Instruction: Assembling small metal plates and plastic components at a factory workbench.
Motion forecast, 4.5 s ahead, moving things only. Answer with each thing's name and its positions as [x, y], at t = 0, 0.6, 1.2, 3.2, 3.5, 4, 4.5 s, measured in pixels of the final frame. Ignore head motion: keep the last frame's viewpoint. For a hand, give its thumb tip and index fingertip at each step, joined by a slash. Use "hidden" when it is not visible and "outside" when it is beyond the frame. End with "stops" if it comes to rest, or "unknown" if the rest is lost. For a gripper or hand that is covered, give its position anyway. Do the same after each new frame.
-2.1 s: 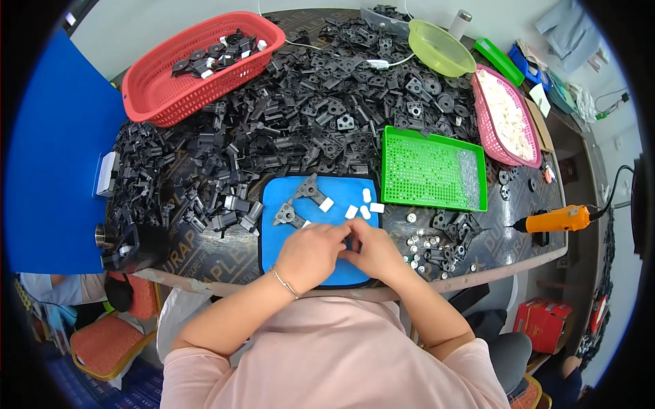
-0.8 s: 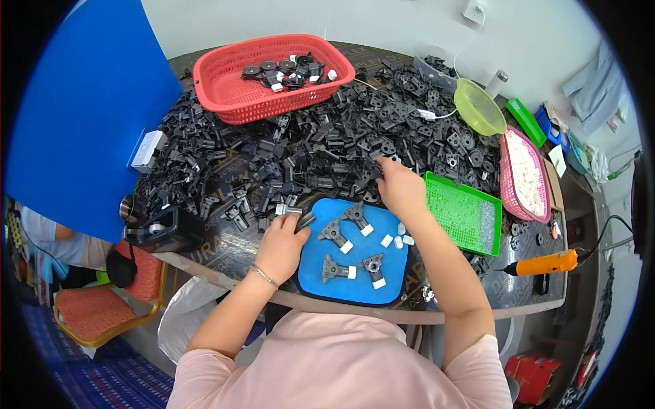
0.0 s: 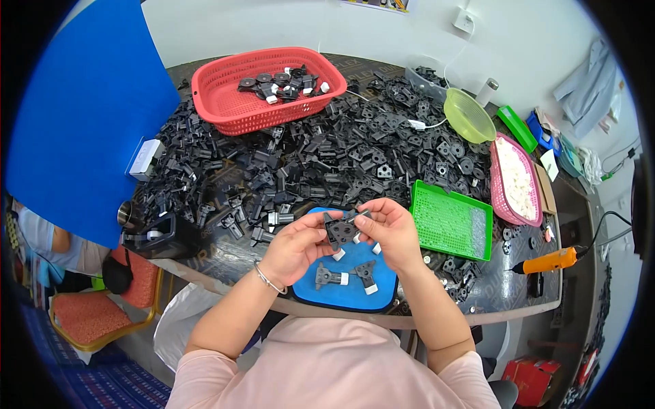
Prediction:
black triangular plate: [343, 229] [343, 230] [345, 242] hidden [390, 245] [378, 247] [381, 251]
black plastic housing: [330, 227] [334, 228] [339, 245] hidden [388, 256] [378, 256] hidden
left hand: [323, 231]/[342, 214] [329, 232]/[345, 213] [339, 249]/[344, 231] [381, 276]/[395, 264] [363, 253]/[382, 226] [359, 247]/[367, 236] [325, 243]/[326, 232]
right hand: [356, 218]/[358, 207] [354, 224]/[363, 211] [365, 242]/[367, 231] [378, 272]/[391, 239] [384, 268]/[397, 256] [384, 261]/[386, 254] [377, 212]/[380, 198]

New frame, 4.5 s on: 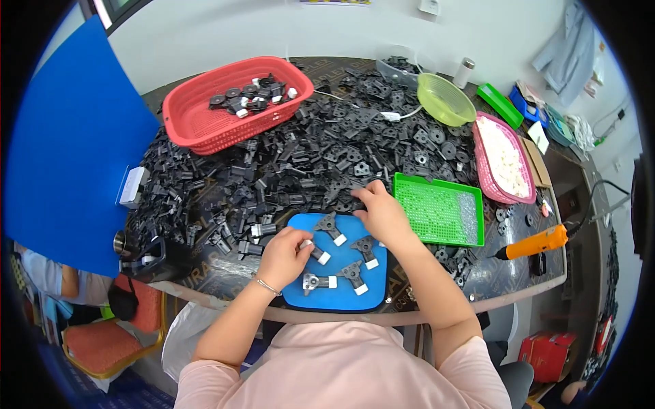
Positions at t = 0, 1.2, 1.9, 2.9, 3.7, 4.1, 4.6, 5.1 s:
black triangular plate: [358, 194] [332, 229] [324, 240] [320, 235] [316, 238] [346, 262] [382, 281] hidden
black plastic housing: [305, 243] [305, 234] [312, 243] [316, 240] [312, 240] [343, 265] hidden hidden
small white plastic cap: hidden hidden hidden hidden [384, 242] [381, 274] hidden hidden
left hand: [311, 247]/[310, 237] [297, 220]/[299, 218] [305, 228]/[322, 218] [318, 242]/[324, 222] [310, 245]/[312, 224] [336, 268]/[344, 249] [368, 290]/[381, 278] [378, 297]/[385, 285]
right hand: [360, 210]/[360, 196] [344, 233]/[344, 225] [342, 231]/[342, 220] [334, 234]/[337, 218] [384, 255]/[385, 245] [377, 278]/[383, 270] [375, 289]/[384, 271] [381, 284]/[385, 271]

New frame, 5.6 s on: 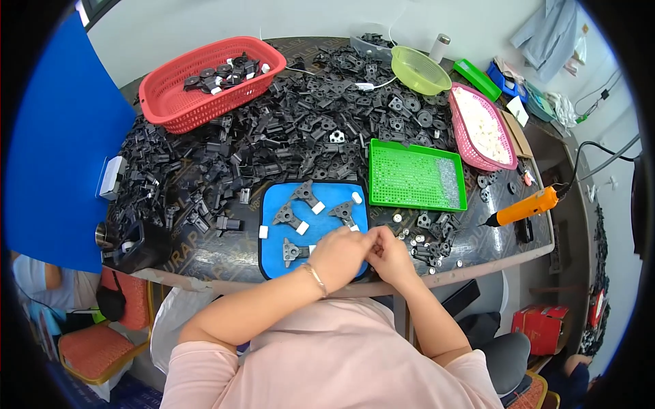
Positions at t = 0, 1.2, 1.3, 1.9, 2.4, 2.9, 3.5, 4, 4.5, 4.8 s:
black plastic housing: hidden hidden hidden hidden [285, 151] [281, 168] [257, 201] [288, 196] [306, 179] [313, 189]
black triangular plate: hidden hidden hidden hidden hidden hidden hidden [350, 109] [330, 150] [330, 181]
left hand: [360, 257]/[365, 241] [268, 240]/[271, 227] [264, 239]/[268, 225] [269, 241]/[266, 233] [298, 156]/[291, 134] [282, 163]/[278, 152] [249, 203]/[249, 188] [271, 188]/[279, 175] [287, 178]/[301, 167] [301, 182]/[318, 169]
right hand: [365, 251]/[370, 237] [369, 206]/[359, 196] [364, 197]/[353, 186] [304, 167]/[304, 154] [308, 160]/[299, 150] [348, 145]/[350, 133] [326, 114]/[323, 100] [350, 113]/[352, 110] [350, 156]/[353, 145] [352, 179]/[353, 167]

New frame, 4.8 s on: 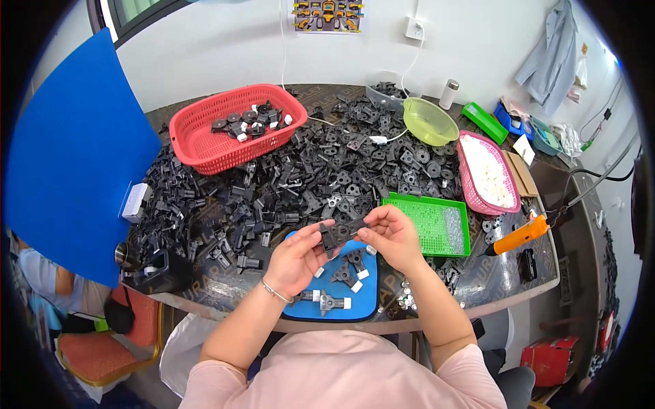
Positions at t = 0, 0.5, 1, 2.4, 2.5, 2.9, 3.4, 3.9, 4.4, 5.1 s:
black plastic housing: [327, 239] [335, 247] [331, 251] [327, 274] [332, 285] hidden hidden hidden hidden hidden
black triangular plate: [343, 232] [340, 241] [341, 252] [331, 271] [337, 283] [374, 298] stops
small white plastic cap: [370, 249] hidden hidden [374, 260] [371, 291] [372, 297] [373, 304] [375, 311] stops
left hand: [317, 232]/[332, 221] [323, 242]/[336, 229] [321, 242]/[335, 232] [323, 278]/[327, 263] [337, 293]/[344, 280] [361, 307]/[369, 298] [363, 312]/[372, 299] [338, 287]/[342, 279] [278, 283]/[279, 270] [284, 233]/[283, 217]
right hand: [363, 231]/[364, 221] [357, 238]/[358, 235] [352, 242]/[356, 240] [379, 265]/[380, 256] [375, 296]/[373, 288] [367, 307]/[367, 299] [368, 306]/[370, 299] [372, 289]/[383, 283] [367, 256]/[368, 238] [356, 241]/[355, 228]

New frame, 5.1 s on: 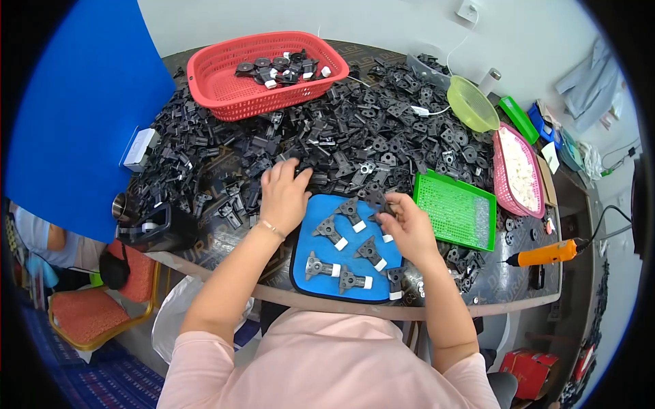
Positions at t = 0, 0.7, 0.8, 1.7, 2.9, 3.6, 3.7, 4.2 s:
black triangular plate: [378, 201] [379, 216] [367, 232] [364, 243] [327, 245] [272, 213] [265, 228] [241, 238]
black plastic housing: [298, 170] [318, 180] [331, 195] [348, 240] [323, 248] [268, 215] [261, 231] [236, 241]
left hand: [307, 195]/[309, 177] [310, 168]/[311, 168] [329, 177]/[329, 178] [343, 241]/[353, 227] [322, 251]/[324, 237] [275, 222]/[272, 206] [266, 235]/[264, 220] [240, 247]/[235, 232]
right hand: [386, 214]/[388, 200] [385, 229]/[384, 219] [376, 242]/[374, 232] [383, 240]/[382, 228] [353, 222]/[358, 202] [397, 270]/[400, 245] [400, 276]/[406, 251] [280, 239]/[286, 235]

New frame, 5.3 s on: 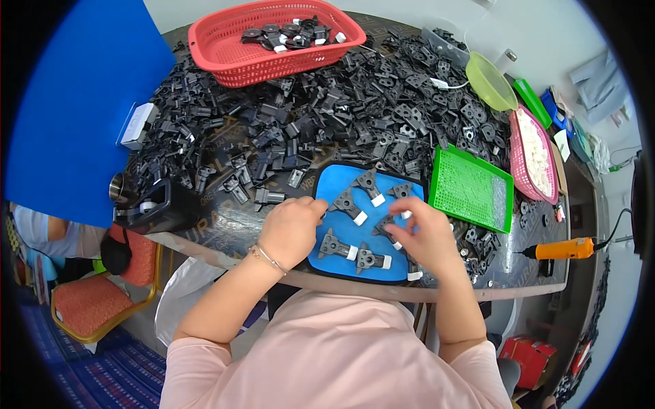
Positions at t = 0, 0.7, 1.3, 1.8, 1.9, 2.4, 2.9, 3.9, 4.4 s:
black triangular plate: [412, 264] [416, 229] [391, 186] stops
black triangular plate: hidden [314, 216] [400, 261] [392, 260] stops
small white plastic cap: [414, 276] [424, 246] [382, 204] stops
small white plastic cap: hidden [336, 220] [414, 271] [416, 260] stops
small round metal bushing: hidden hidden hidden hidden hidden hidden [435, 266] [397, 262] [397, 262]
left hand: [313, 221]/[318, 216] [321, 227]/[319, 209] [407, 271]/[405, 252] [376, 266]/[383, 235] [373, 267]/[383, 237] [370, 259]/[381, 230] [393, 278]/[404, 259] [388, 277]/[389, 255] [373, 251]/[375, 228]
right hand: [392, 230]/[395, 211] [410, 245]/[424, 219] [405, 281]/[413, 260] [413, 266]/[408, 250] [412, 260]/[409, 243] [434, 251]/[436, 235] [435, 273]/[438, 263] [409, 262]/[422, 239] [433, 271]/[440, 259]

